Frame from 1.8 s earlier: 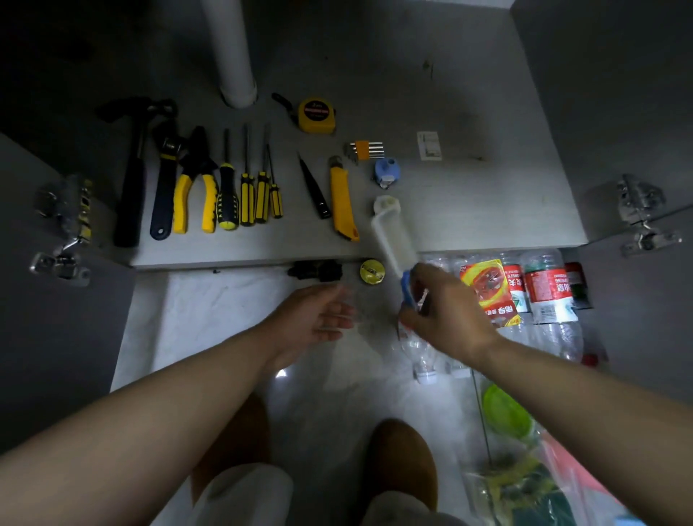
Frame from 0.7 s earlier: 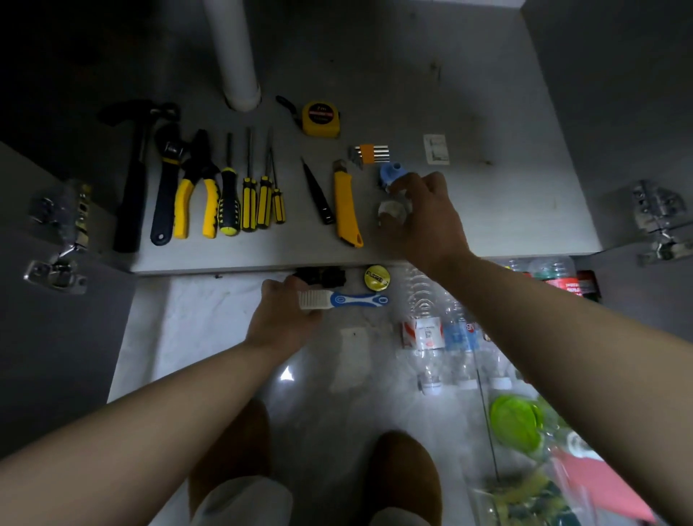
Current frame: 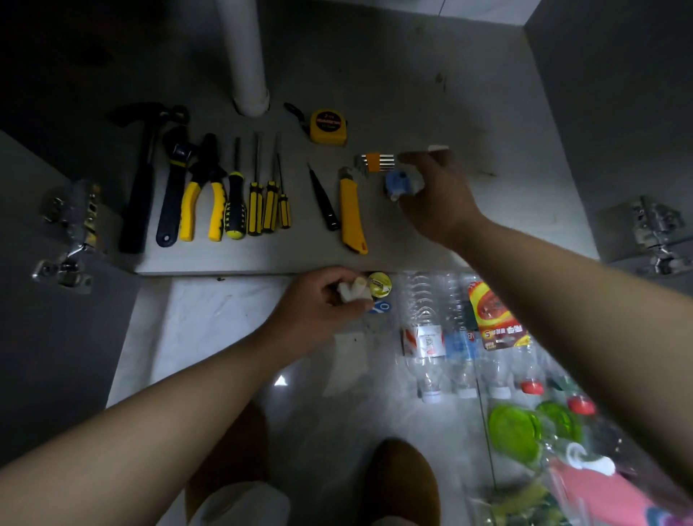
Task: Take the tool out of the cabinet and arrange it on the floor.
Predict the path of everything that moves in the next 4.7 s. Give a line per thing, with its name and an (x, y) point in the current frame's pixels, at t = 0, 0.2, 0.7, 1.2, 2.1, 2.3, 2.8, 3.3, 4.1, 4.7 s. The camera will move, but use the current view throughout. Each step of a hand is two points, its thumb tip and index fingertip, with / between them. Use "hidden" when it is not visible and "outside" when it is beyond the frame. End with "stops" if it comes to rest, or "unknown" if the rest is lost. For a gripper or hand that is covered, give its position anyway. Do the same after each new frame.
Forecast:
white plastic fitting: (354, 290) (327, 311) (245, 299) (247, 285) stops
blue plastic fitting: (398, 183) (399, 194) (359, 341) (376, 339) (381, 333) stops
yellow utility knife: (351, 213) (351, 213) (351, 213) (351, 213) (318, 217) (299, 230) (301, 326) (253, 335) (246, 319) (246, 319)
black voltage tester pen: (324, 201) (324, 201) (324, 201) (324, 201) (324, 201) (324, 201) (318, 200) (330, 335) (338, 331) (338, 331)
hex key set in orange holder: (375, 163) (375, 163) (375, 163) (375, 163) (375, 163) (375, 163) (375, 163) (375, 163) (375, 163) (355, 212)
left hand: (368, 302)/(365, 282) (337, 319)/(338, 305) (252, 295)/(254, 291) (245, 291)/(239, 287) (332, 218)/(331, 220) (312, 226)/(316, 247) (295, 343)/(297, 337) (233, 351)/(248, 319) (290, 305)/(286, 301) (332, 223)/(329, 202)
right hand: (407, 195)/(404, 159) (409, 191)/(408, 178) (370, 335)/(365, 332) (380, 335)/(377, 336) (324, 266)/(335, 254) (322, 271)/(328, 268) (328, 214)/(335, 209) (356, 334)/(347, 316) (378, 227)/(374, 198) (353, 213)/(354, 197)

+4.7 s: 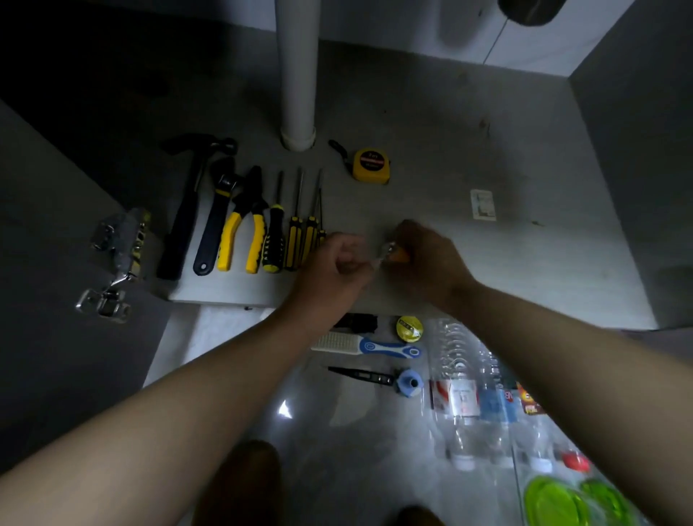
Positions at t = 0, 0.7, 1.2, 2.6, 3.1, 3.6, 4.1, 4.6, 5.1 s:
hex key set in orange holder: (393, 254) (327, 221) (349, 260) (368, 404) stops
yellow tape measure: (371, 166) (364, 166) (392, 255) (428, 435) (425, 442) stops
claw hammer: (187, 204) (187, 204) (187, 204) (187, 204) (187, 204) (188, 185) (198, 180) (294, 323) (266, 399)
small yellow and black screwdriver: (322, 226) (322, 226) (322, 226) (322, 226) (322, 226) (322, 226) (328, 232) (387, 392) (370, 478)
left hand: (371, 266)/(370, 244) (310, 218)/(320, 216) (340, 264)/(347, 247) (346, 431)/(358, 405) (273, 382)/(285, 352) (228, 230)/(213, 190) (218, 216)/(203, 210) (272, 355)/(289, 334) (250, 413)/(268, 396)
right hand: (392, 255)/(394, 239) (369, 198)/(363, 153) (390, 268)/(386, 240) (421, 495)/(405, 429) (444, 356)/(407, 301) (343, 305)/(333, 279) (333, 250)/(342, 236) (407, 429)/(411, 425) (400, 497)/(374, 458)

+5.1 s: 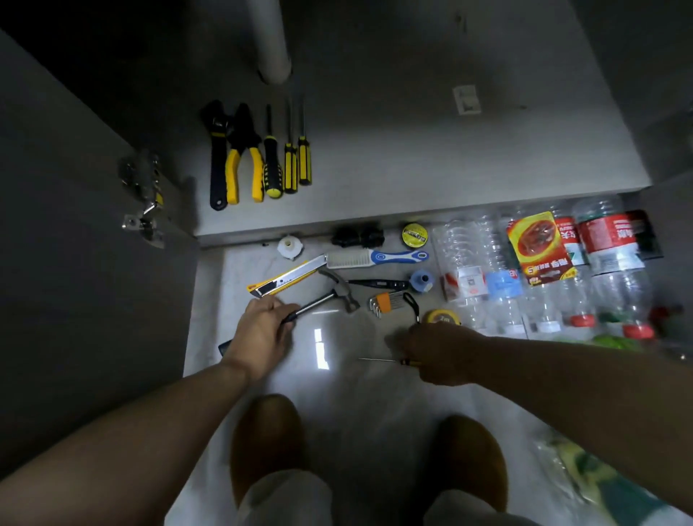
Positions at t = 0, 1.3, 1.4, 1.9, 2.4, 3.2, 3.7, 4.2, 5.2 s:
small yellow and black screwdriver: (398, 361) (376, 341) stops
long yellow and black screwdriver: hidden (309, 143) (321, 147) (356, 180) (368, 198) (419, 375) stops
long yellow and black screwdriver: (290, 150) (290, 150) (290, 150) (290, 150) (290, 150) (290, 150) (290, 150) (290, 150) (359, 264)
adjustable wrench: (218, 157) (217, 137) (219, 135) (218, 134) (213, 127) (297, 334) (302, 328) stops
yellow-handled pliers: (244, 153) (244, 153) (244, 153) (244, 153) (244, 153) (244, 153) (244, 153) (246, 148) (260, 252)
left hand: (286, 324)/(299, 311) (218, 162)/(199, 156) (219, 157)/(194, 155) (226, 151)/(219, 158) (219, 160)/(212, 161) (286, 351)/(292, 335) (286, 341)/(292, 317) (250, 171)/(239, 147) (279, 281)/(249, 268)
right hand: (426, 366)/(400, 345) (325, 178)/(319, 164) (334, 181)/(328, 164) (361, 212)/(360, 185) (370, 230)/(378, 220) (444, 388)/(433, 374) (428, 368)/(421, 349) (331, 204)/(330, 195) (391, 302)/(395, 289)

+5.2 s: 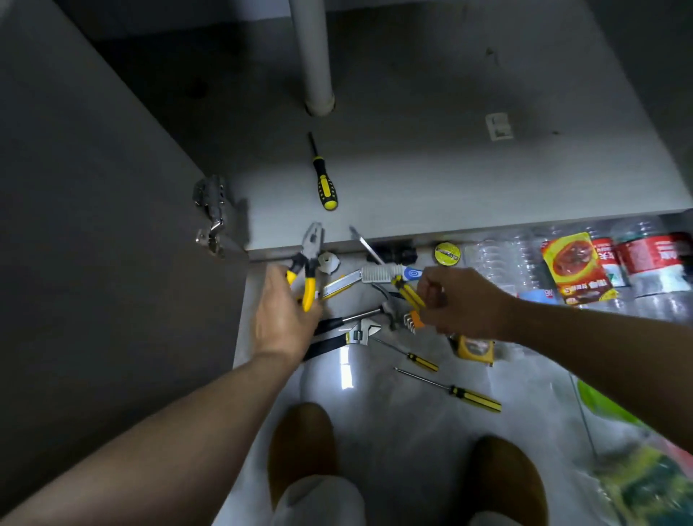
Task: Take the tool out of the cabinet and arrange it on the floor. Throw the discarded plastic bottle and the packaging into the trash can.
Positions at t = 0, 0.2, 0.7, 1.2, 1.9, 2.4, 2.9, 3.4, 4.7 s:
long yellow and black screwdriver: (396, 279) (390, 339) (394, 389) stops
yellow-handled pliers: (306, 266) (308, 306) (269, 295) (271, 302) (271, 302) (271, 302) (271, 302) hidden hidden
thick-grip black and yellow screwdriver: (324, 177) (324, 177) (324, 177) (324, 177) (357, 262) (343, 359) (337, 359) stops
clear bottle with white and red label: (496, 266) (496, 266) (496, 266) (496, 266) (496, 266) (496, 266) (496, 266) (496, 266) (465, 303)
left hand: (321, 293)/(295, 281) (313, 342)/(298, 317) (279, 311)/(267, 298) (311, 246)/(308, 238) (343, 298)/(347, 276) (310, 367)/(332, 339) (411, 320)/(410, 315) (487, 292)/(485, 298) (498, 285)/(483, 279)
right hand: (426, 316)/(431, 304) (422, 367)/(427, 354) (428, 403)/(402, 367) (403, 344)/(404, 346) (436, 309)/(436, 315) (442, 335)/(445, 341) (513, 297)/(510, 294) (513, 317)/(534, 298) (558, 265)/(589, 233)

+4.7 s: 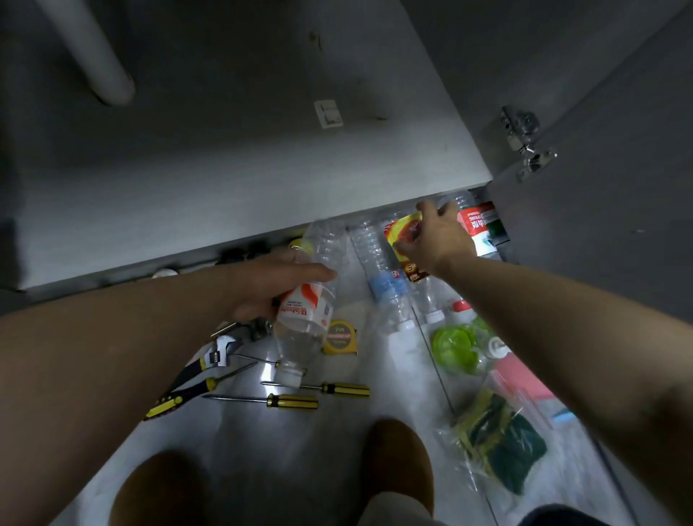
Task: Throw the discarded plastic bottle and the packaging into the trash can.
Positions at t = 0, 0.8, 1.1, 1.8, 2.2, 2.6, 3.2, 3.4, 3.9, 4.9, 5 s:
clear bottle with white and red label: (309, 302) (522, 304) outside outside outside outside outside outside stops
red and yellow packaging card: (407, 243) outside outside outside outside stops
clear bottle with blue label: (384, 280) (384, 280) (384, 280) (384, 280) (384, 280) (384, 280) (384, 280) (384, 280) (384, 280) (339, 310) (332, 306)
left hand: (335, 278)/(328, 273) (662, 263)/(620, 332) unknown
right hand: (398, 245)/(419, 212) (686, 308)/(690, 270) outside outside outside outside outside outside (635, 403)/(611, 381) (367, 368)/(354, 349) (387, 329)/(378, 308)

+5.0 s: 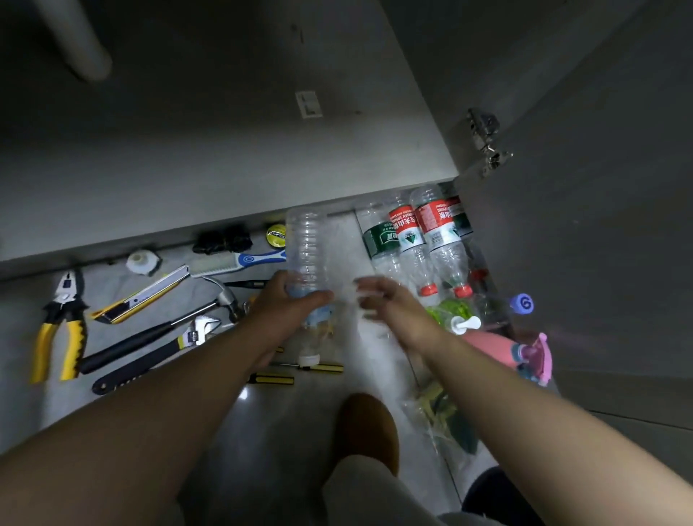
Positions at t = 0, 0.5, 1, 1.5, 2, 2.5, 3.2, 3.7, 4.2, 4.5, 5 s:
clear bottle with blue label: (309, 290) (298, 283) (538, 307) outside outside outside outside outside outside outside outside
clear bottle with green label: (383, 247) (366, 256) (560, 345) outside outside stops
left hand: (334, 291)/(310, 276) (326, 290)/(303, 272) (606, 350)/(543, 323) outside outside outside outside outside outside outside outside
right hand: (360, 308)/(352, 290) (353, 288)/(387, 263) (579, 399)/(587, 354) outside outside outside outside outside outside outside outside

